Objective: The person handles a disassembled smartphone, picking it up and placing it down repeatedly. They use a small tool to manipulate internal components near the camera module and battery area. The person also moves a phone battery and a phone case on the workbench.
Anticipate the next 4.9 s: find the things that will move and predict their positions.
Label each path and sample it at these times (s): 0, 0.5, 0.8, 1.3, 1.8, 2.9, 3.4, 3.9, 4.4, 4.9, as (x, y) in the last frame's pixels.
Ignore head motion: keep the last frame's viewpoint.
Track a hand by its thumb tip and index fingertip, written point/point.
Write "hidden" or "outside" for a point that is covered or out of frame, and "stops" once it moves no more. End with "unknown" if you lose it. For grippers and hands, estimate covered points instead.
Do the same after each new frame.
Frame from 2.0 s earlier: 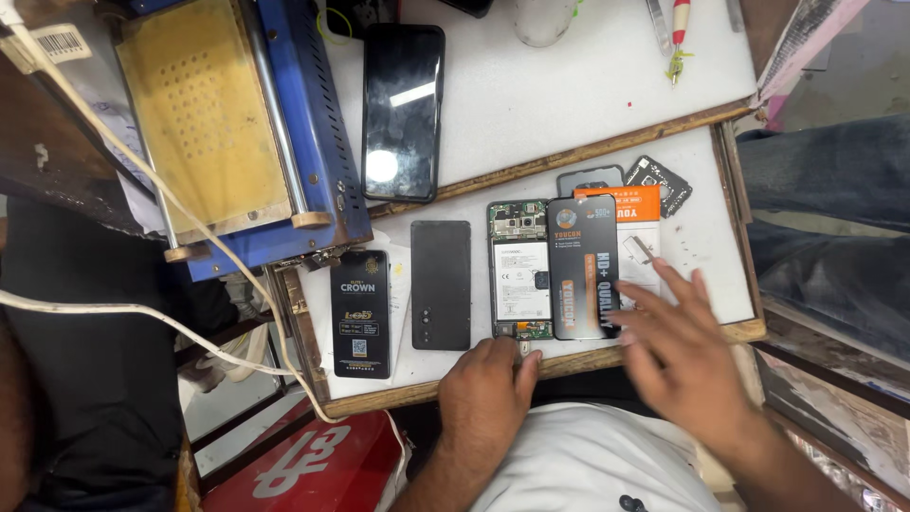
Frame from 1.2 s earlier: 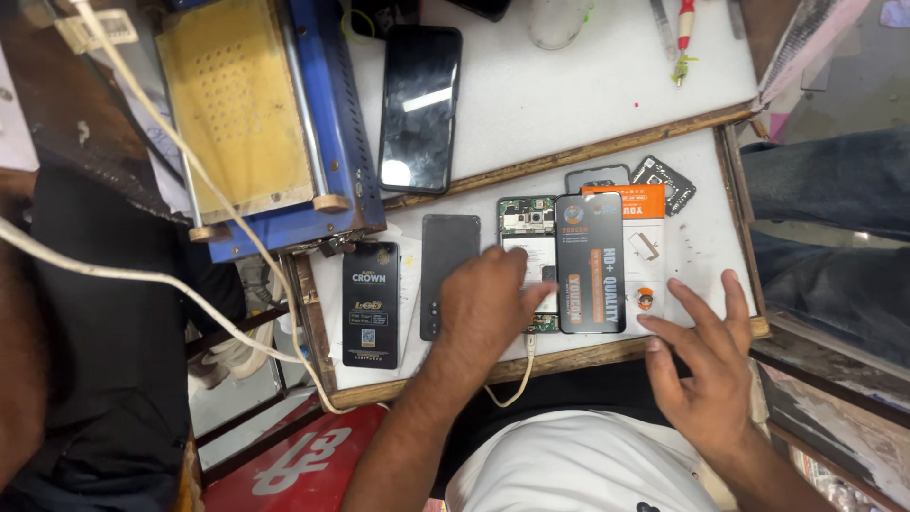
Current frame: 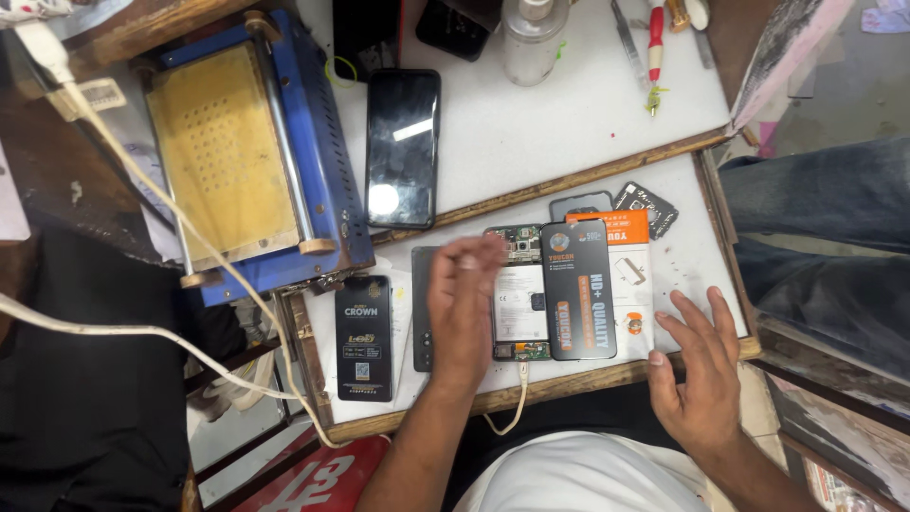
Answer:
dark grey and light blue phone back covers: (431, 306) (431, 306) (449, 306) (455, 311) (542, 351) (512, 319) (398, 321) (415, 340) (433, 298) (434, 290)
backless smartphone with Crown screen film: (364, 338) (364, 338) (364, 338) (364, 338) (364, 338) (364, 326) (363, 338) (350, 343) (370, 317) (360, 331)
left hand: (474, 257)/(482, 245) (459, 318)/(429, 286) (478, 339)/(444, 294) (448, 324)/(399, 274) (528, 374)/(525, 381) (404, 342)/(350, 311) (396, 351)/(313, 318) (398, 344)/(313, 298) (405, 336)/(340, 283) (394, 330)/(326, 304)
right hand: (659, 353)/(662, 318) (657, 348)/(663, 314) (657, 351)/(663, 318) (659, 347)/(657, 325) (588, 352)/(570, 364) (540, 356)/(544, 349) (404, 366)/(404, 341) (426, 328)/(413, 295) (449, 322)/(443, 295) (591, 455)/(567, 424)

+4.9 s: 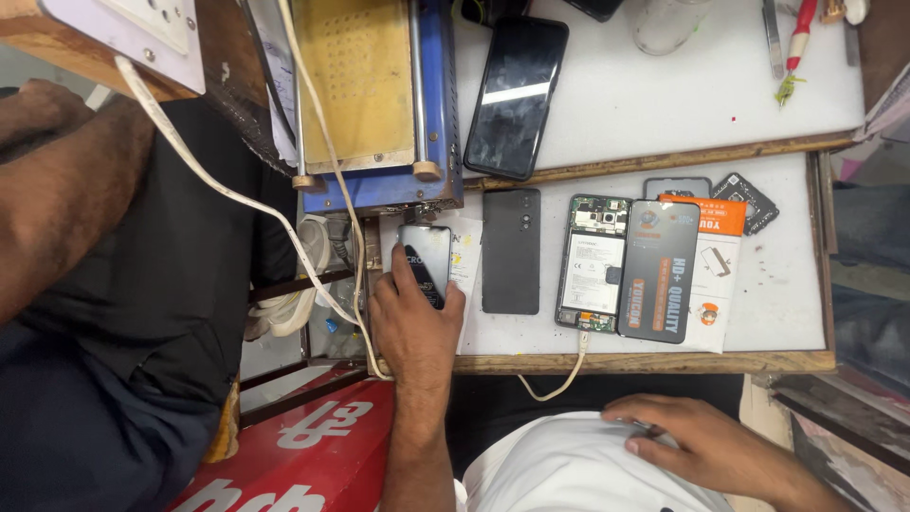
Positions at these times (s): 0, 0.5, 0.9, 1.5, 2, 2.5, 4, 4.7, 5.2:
backless smartphone with Crown screen film: (422, 280) (434, 278) (533, 302) (655, 331) (691, 313) (680, 309) (420, 272) (423, 279) (423, 279)
left hand: (451, 288)/(394, 248) (466, 292)/(410, 243) (562, 330)/(488, 264) (623, 369)/(612, 285) (620, 422)/(618, 381) (621, 395)/(602, 333) (449, 297)/(391, 244) (556, 282)/(528, 228) (554, 280)/(538, 231)
right hand: (625, 448)/(602, 416) (629, 442)/(607, 420) (608, 319)/(547, 293) (734, 306)/(619, 290) (778, 298)/(645, 268) (738, 295)/(633, 265) (638, 334)/(648, 307) (641, 333)/(666, 295) (649, 336)/(671, 302)

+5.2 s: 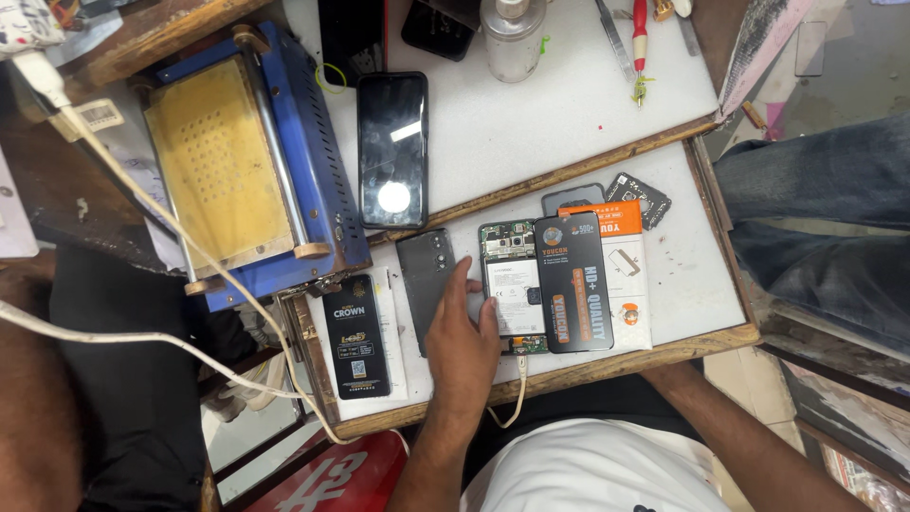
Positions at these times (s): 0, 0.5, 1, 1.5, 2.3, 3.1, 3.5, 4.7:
backless smartphone with Crown screen film: (355, 337) (355, 337) (355, 337) (353, 327) (432, 383) (542, 445) (579, 462) (546, 425)
left hand: (489, 302)/(462, 259) (433, 327)/(420, 304) (469, 303)/(459, 282) (396, 322)/(336, 293) (395, 369)/(437, 315) (503, 441)/(555, 361) (542, 444)/(590, 363) (329, 283)/(319, 277)
right hand: (602, 328)/(613, 291) (612, 328)/(616, 295) (607, 320)/(606, 291) (544, 317)/(536, 296) (571, 425)/(560, 404) (601, 394)/(591, 334) (633, 371)/(578, 300) (578, 343)/(537, 328)

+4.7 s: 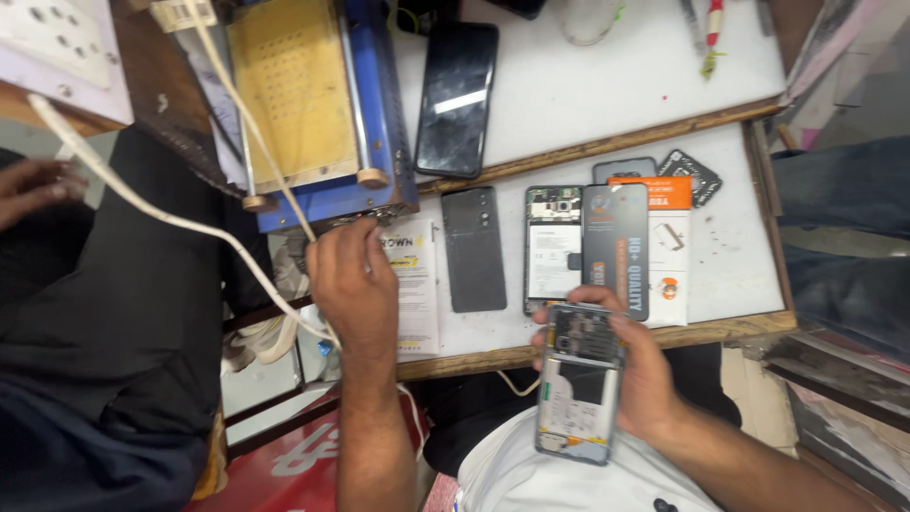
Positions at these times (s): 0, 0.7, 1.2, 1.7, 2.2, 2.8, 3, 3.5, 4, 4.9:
backless smartphone with Crown screen film: (580, 384) (529, 356) (510, 351) (510, 354) (507, 354) stops
left hand: (374, 229)/(366, 220) (450, 336)/(446, 319) (487, 316)/(481, 300) (489, 319)/(482, 304) (487, 314)/(480, 301) (482, 314)/(480, 299) (485, 312)/(480, 299) (483, 312)/(479, 296) (487, 304)/(483, 293) (484, 304)/(479, 292)
right hand: (615, 314)/(571, 300) (594, 292)/(532, 291) (576, 294)/(519, 292) (576, 298)/(519, 296) (572, 297)/(518, 296) (570, 293)/(514, 295) stops

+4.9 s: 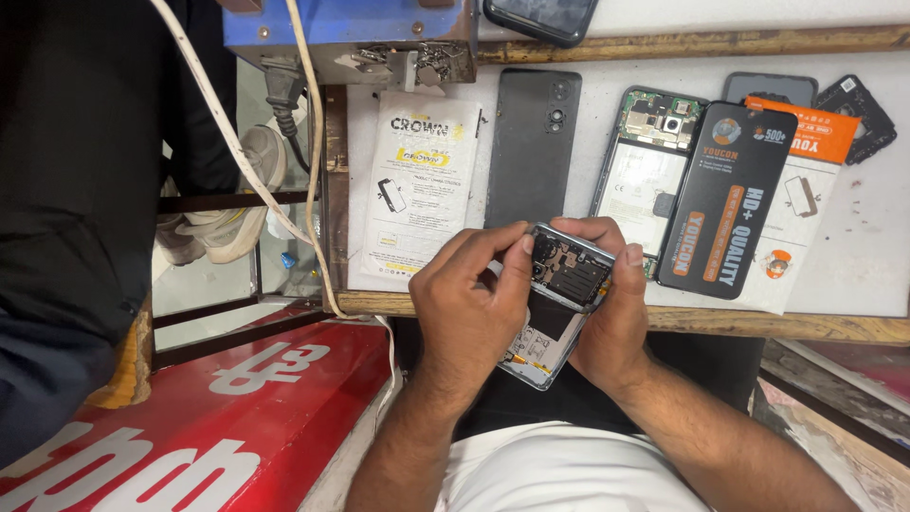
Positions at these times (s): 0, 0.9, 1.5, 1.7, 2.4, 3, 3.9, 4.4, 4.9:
left hand: (524, 241)/(520, 224) (529, 239)/(528, 225) (534, 237)/(533, 221) (512, 232)/(522, 200) (519, 225)/(514, 218) (513, 232)/(504, 227) (519, 235)/(520, 227) (504, 210)/(507, 192) (520, 237)/(509, 224)
right hand: (635, 251)/(558, 241) (634, 250)/(559, 241) (636, 245)/(558, 240) (631, 231)/(554, 226) (617, 213)/(552, 205) (617, 225)/(551, 213) (611, 236)/(549, 219) (619, 221)/(551, 212) (610, 232)/(549, 217)

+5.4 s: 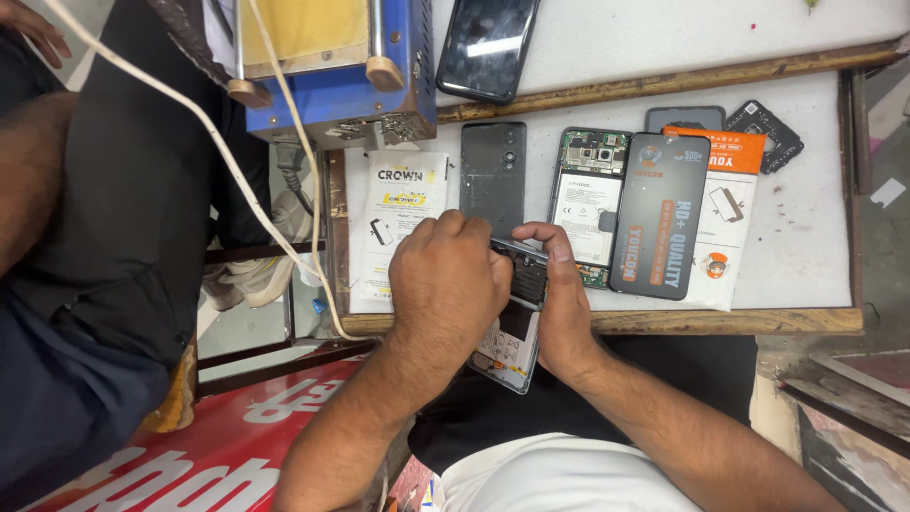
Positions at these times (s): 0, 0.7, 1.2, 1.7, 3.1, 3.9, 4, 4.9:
backless smartphone with Crown screen film: (509, 314) (517, 307) (521, 315) (589, 300) (496, 278) (499, 288) stops
left hand: (489, 256)/(479, 248) (406, 207)/(397, 174) (386, 153)/(374, 161) unknown
right hand: (564, 246)/(515, 242) (568, 219)/(520, 223) (571, 224)/(521, 232) (660, 205)/(593, 208) (524, 208)/(509, 177) (528, 220)/(513, 186) (526, 219)/(515, 187) (522, 216)/(513, 188)

